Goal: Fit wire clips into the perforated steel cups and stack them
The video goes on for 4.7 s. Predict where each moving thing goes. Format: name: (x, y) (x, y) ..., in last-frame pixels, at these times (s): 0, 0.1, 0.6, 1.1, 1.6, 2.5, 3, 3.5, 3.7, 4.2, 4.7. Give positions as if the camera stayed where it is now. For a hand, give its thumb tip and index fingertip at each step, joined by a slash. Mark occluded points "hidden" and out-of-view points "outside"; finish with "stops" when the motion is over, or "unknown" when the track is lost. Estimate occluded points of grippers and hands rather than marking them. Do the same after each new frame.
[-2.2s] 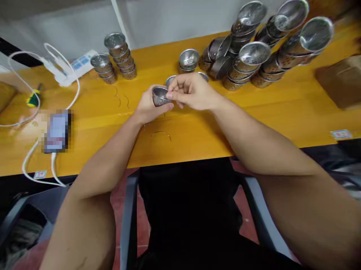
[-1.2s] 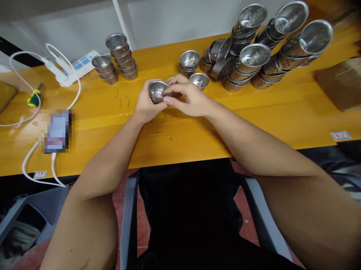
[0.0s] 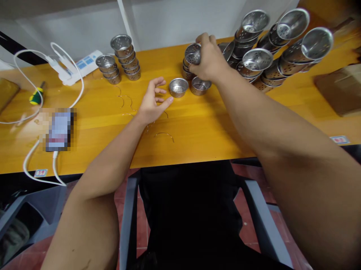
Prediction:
perforated steel cup: (178, 88) (178, 88) (174, 88) (153, 82) (155, 83) (155, 84) (156, 84) (157, 84) (160, 84) stops
thin curved wire clip: (165, 133) (165, 133) (165, 133) (165, 133) (165, 133) (165, 132) (163, 137) (163, 141) (175, 150) (190, 164) (194, 130)
left hand: (171, 97)/(164, 80) (170, 98)/(163, 79) (165, 98)/(160, 83) (163, 88)/(152, 77) (164, 89)/(153, 78) (164, 92)/(151, 79) (164, 92)/(153, 78) (166, 93)/(154, 78) (169, 94)/(157, 77) (168, 94)/(155, 80) (168, 99)/(156, 79)
right hand: (178, 70)/(191, 45) (179, 66)/(189, 41) (176, 98)/(174, 97) (174, 109)/(160, 107) (172, 114)/(162, 115) (172, 132)/(168, 138) (167, 139)/(168, 141) (176, 148)/(167, 147) (183, 163)/(179, 152) (198, 165)/(191, 166) (200, 131)/(196, 133)

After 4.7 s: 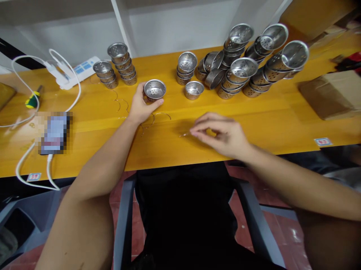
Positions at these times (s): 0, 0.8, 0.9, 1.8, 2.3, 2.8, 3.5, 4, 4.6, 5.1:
perforated steel cup: (154, 92) (157, 94) (157, 95) (159, 94) (164, 96) (166, 99) (165, 101) (162, 100) (162, 100) (160, 97)
thin curved wire clip: (187, 133) (165, 92) (164, 92) (168, 93) (173, 89) (174, 93) (170, 95) (166, 102) (163, 102) (162, 98)
left hand: (163, 103)/(152, 85) (166, 104)/(155, 85) (166, 105)/(156, 85) (164, 114)/(159, 87) (165, 115)/(161, 89) (167, 117)/(164, 91) (174, 112)/(168, 96) (172, 117)/(166, 94) (173, 114)/(166, 94) (170, 110)/(163, 89)
right hand: (192, 134)/(188, 136) (160, 89)/(164, 90) (159, 90)/(163, 92) (165, 91)/(166, 90) (166, 91)/(174, 92) (168, 94)/(173, 94) (163, 97)/(169, 96) (165, 108)/(173, 99) (160, 105)/(171, 100) (164, 98)/(169, 93)

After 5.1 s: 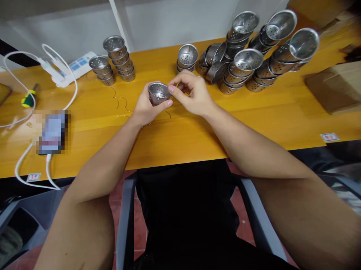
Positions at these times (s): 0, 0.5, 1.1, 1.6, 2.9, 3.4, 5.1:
perforated steel cup: (159, 93) (157, 91) (162, 92) (188, 49) (185, 49) (182, 50) (182, 49)
perforated steel cup: (195, 83) (195, 83) (195, 83) (195, 83) (195, 83) (195, 83) (144, 85)
thin curved wire clip: (169, 114) (169, 114) (169, 114) (169, 114) (169, 114) (169, 114) (173, 120)
left hand: (170, 107)/(162, 85) (168, 103)/(158, 82) (168, 112)/(161, 82) (171, 113)/(163, 82) (168, 109)/(164, 87) (169, 108)/(165, 86) (156, 88)/(140, 75)
right hand: (164, 94)/(168, 89) (160, 104)/(160, 94) (158, 105)/(159, 82) (179, 66)/(182, 41) (181, 68)/(182, 35) (179, 68)/(181, 40) (180, 114)/(178, 111)

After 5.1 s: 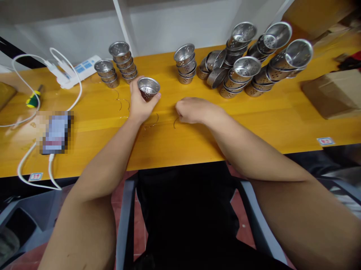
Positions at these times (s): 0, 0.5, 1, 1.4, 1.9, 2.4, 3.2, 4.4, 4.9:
perforated steel cup: (148, 89) (150, 88) (151, 88) (152, 88) (155, 89) (158, 91) (165, 95) (168, 100) (161, 99)
thin curved wire clip: (175, 122) (176, 122) (174, 108) (174, 93) (181, 87) (182, 86) (176, 90) (173, 94) (168, 99)
right hand: (182, 116)/(179, 114) (182, 121)/(180, 117) (179, 115)/(176, 112) (175, 100)/(174, 92) (172, 92)/(178, 87) (171, 85)/(177, 82) (168, 89)/(171, 88) (168, 95)/(169, 94) (168, 101)/(171, 99)

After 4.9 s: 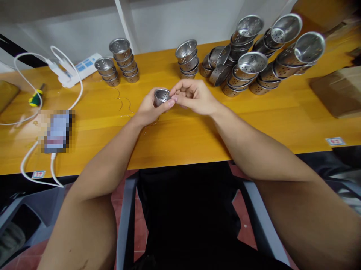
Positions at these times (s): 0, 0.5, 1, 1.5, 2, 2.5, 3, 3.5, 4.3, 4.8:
perforated steel cup: (162, 97) (164, 98) (164, 98) (164, 98) (162, 95) (161, 95) (161, 94) (162, 93) (161, 93) (185, 84)
left hand: (172, 105)/(167, 93) (173, 114)/(167, 91) (174, 112)/(167, 91) (173, 111)/(168, 91) (170, 110)/(164, 87) (169, 109)/(162, 86) (169, 109)/(162, 85) (171, 110)/(161, 84) (167, 108)/(160, 82) (169, 106)/(161, 84)
right hand: (168, 99)/(171, 97) (168, 102)/(174, 97) (168, 103)/(174, 98) (167, 103)/(174, 99) (169, 100)/(171, 89) (166, 108)/(163, 98) (165, 108)/(165, 99) (162, 108)/(164, 98) (162, 107)/(161, 98) (175, 94)/(184, 91)

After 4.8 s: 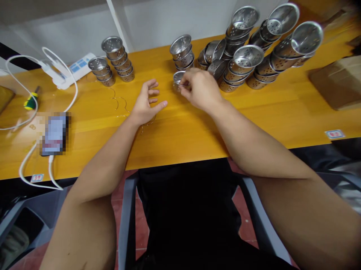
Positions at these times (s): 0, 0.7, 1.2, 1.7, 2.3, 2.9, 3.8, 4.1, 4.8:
perforated steel cup: (180, 81) (196, 79) stops
perforated steel cup: (112, 46) (112, 46) (112, 46) (119, 52) (160, 77) (164, 89) (176, 85) (177, 90) (175, 92)
perforated steel cup: (116, 56) (116, 56) (116, 56) (123, 62) (160, 89) (157, 98) (148, 86) (147, 84) (145, 82)
short stack of steel cups: (124, 70) (124, 70) (124, 70) (129, 77) (137, 76) (136, 75) (131, 71) (123, 70) (123, 70)
left hand: (166, 104)/(157, 82) (162, 100)/(154, 82) (157, 93)/(150, 85) (142, 85)/(127, 76) (142, 81)/(128, 77) (172, 109)/(163, 87) (159, 96)/(144, 79) unknown
right hand: (171, 92)/(180, 89) (170, 83)/(173, 77) (135, 64)/(126, 42) (127, 74)/(128, 59) (156, 101)/(168, 85) (160, 103)/(170, 100) (168, 98)/(172, 74) (169, 102)/(173, 79) (159, 124)/(152, 121)

